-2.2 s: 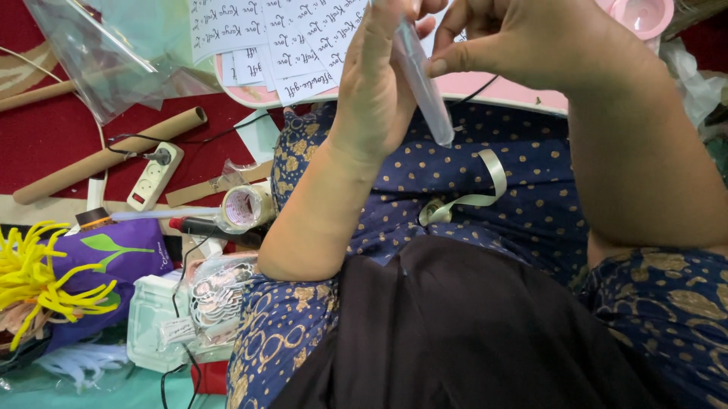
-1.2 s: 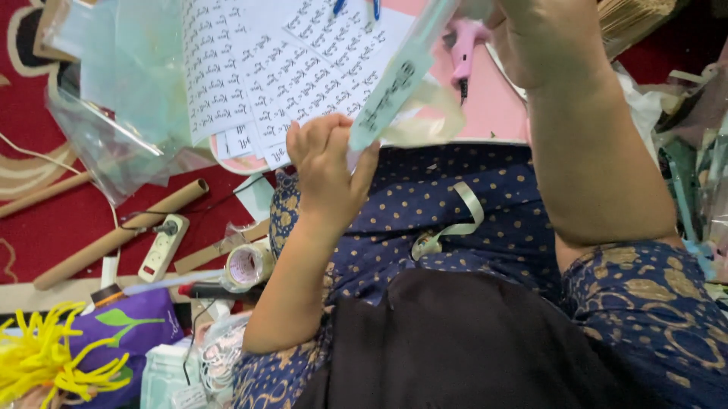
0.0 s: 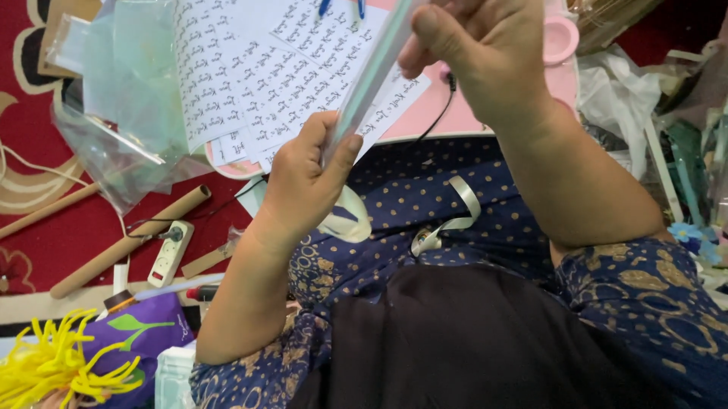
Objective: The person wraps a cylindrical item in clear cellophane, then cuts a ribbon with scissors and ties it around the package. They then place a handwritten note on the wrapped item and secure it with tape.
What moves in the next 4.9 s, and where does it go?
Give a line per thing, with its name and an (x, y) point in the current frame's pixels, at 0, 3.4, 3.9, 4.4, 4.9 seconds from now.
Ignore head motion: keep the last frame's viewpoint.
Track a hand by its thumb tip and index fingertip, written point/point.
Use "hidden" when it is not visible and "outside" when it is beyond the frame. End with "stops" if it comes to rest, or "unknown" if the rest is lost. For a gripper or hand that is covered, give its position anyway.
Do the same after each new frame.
cellophane-wrapped tube with ribbon loops: (358, 102) (252, 121) (268, 120) (312, 128) (316, 155)
left hand: (353, 141)/(352, 130) (279, 143)/(272, 126) (283, 147)/(265, 126) (338, 141)/(324, 108) (302, 126)/(338, 105)

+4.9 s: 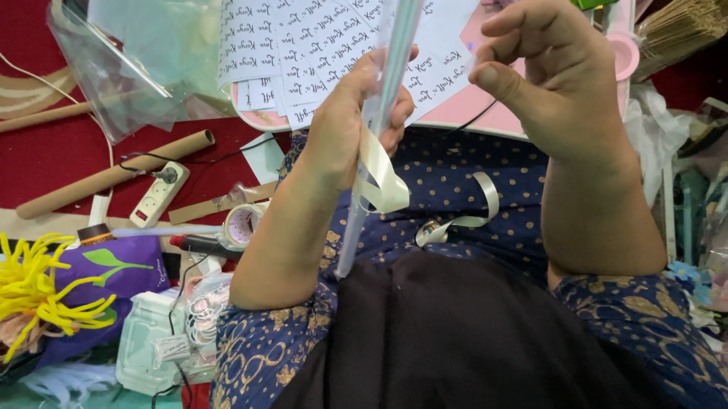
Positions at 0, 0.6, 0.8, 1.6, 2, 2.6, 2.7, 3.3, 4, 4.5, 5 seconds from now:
cellophane-wrapped tube with ribbon loops: (381, 108) (406, 71) (405, 75) (431, 85) (458, 105) (510, 156) (502, 157) (455, 59) (451, 11) (390, 42) (334, 14)
left hand: (378, 71)/(418, 59) (410, 80)/(418, 79) (421, 83)/(410, 73) (434, 105)/(434, 96) (440, 125)/(464, 141) (472, 178)/(490, 203) (471, 175)/(466, 187) (476, 189)/(464, 108) (395, 78)/(361, 17) (409, 69)/(400, 27) (364, 88)/(334, 42)
right hand: (474, 72)/(496, 31) (491, 83)/(537, 53) (468, 83)/(526, 64) (464, 75)/(529, 63) (477, 105)/(515, 15) (722, 152)/(624, 15) outside/(662, 21) (626, 82)/(631, 73) (592, 88)/(563, 85) (517, 128)/(501, 109) (499, 90)/(495, 68)

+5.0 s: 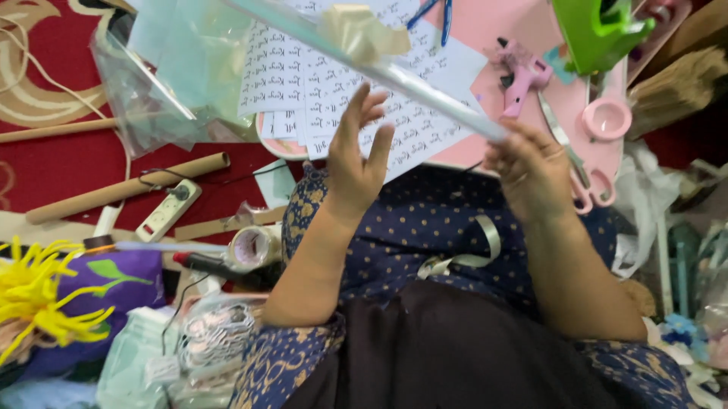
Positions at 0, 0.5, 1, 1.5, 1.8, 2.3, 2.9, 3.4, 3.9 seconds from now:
cellophane-wrapped tube with ribbon loops: (370, 65) outside outside outside outside stops
clear cellophane sheet: (171, 80) (171, 80) (171, 80) (171, 80) (171, 80) (171, 80) (171, 80) (190, 94) (195, 90)
left hand: (391, 129)/(369, 88) (351, 183)/(334, 166) (350, 176)/(331, 157) (350, 181)/(338, 165) (349, 174)/(338, 156) (347, 167)/(328, 146) (220, 157)/(186, 149) (197, 110)/(194, 107) (181, 108)/(182, 109)
right hand: (511, 141)/(508, 121) outside outside outside outside (572, 105)/(582, 83) (496, 124)/(500, 109) (469, 133)/(472, 125) (478, 138)/(481, 125)

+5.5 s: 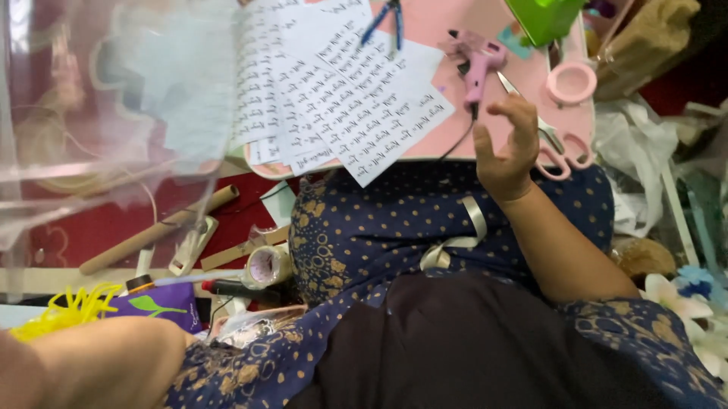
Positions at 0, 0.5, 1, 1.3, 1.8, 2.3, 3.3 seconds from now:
clear cellophane sheet: hidden hidden (260, 162) (317, 167) (305, 178) (332, 151) (308, 133)
right hand: (475, 125)/(492, 105) (399, 156)/(393, 140) (412, 149)/(412, 148) (429, 151)/(434, 154) (430, 154)/(436, 132) (435, 153)/(445, 122) (400, 133)/(400, 106)

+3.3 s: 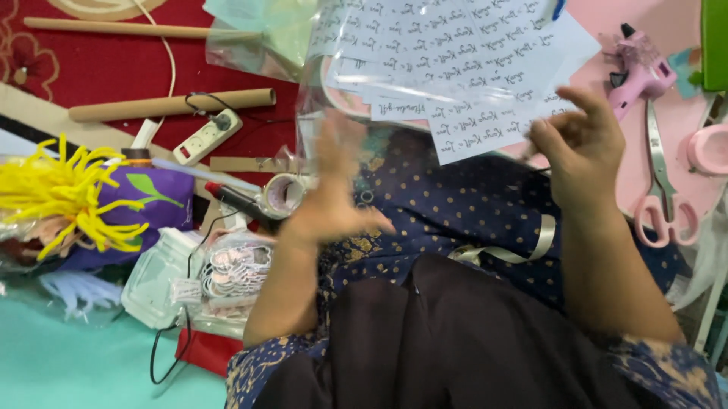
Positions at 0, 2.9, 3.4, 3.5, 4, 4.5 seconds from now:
clear cellophane sheet: (421, 74) hidden hidden hidden (345, 121) (321, 97)
right hand: (532, 124)/(554, 93) (418, 186)/(417, 147) (646, 51)/(659, 50) unknown

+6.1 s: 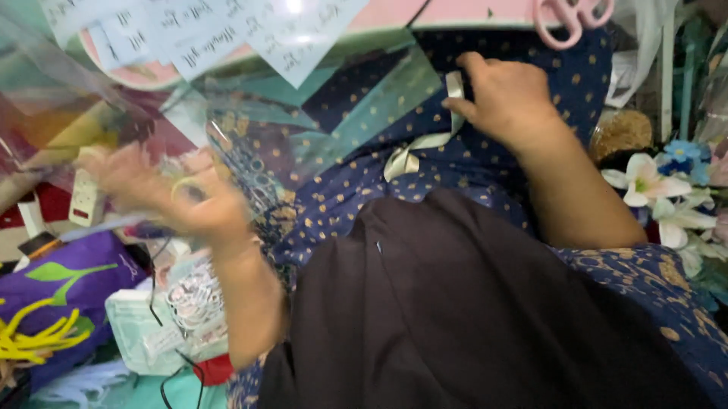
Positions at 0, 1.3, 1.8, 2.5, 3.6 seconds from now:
cream satin ribbon strip: (438, 139) (573, 174) (505, 167) (467, 293) (434, 294)
left hand: (182, 167)/(116, 162) (456, 210)/(465, 208) (423, 221)/(436, 209) (431, 245)/(445, 236) (414, 195)/(424, 174)
right hand: (447, 102)/(466, 64) outside/(719, 104) (643, 173)/(716, 147) (452, 250)/(443, 227) (429, 221)/(436, 207)

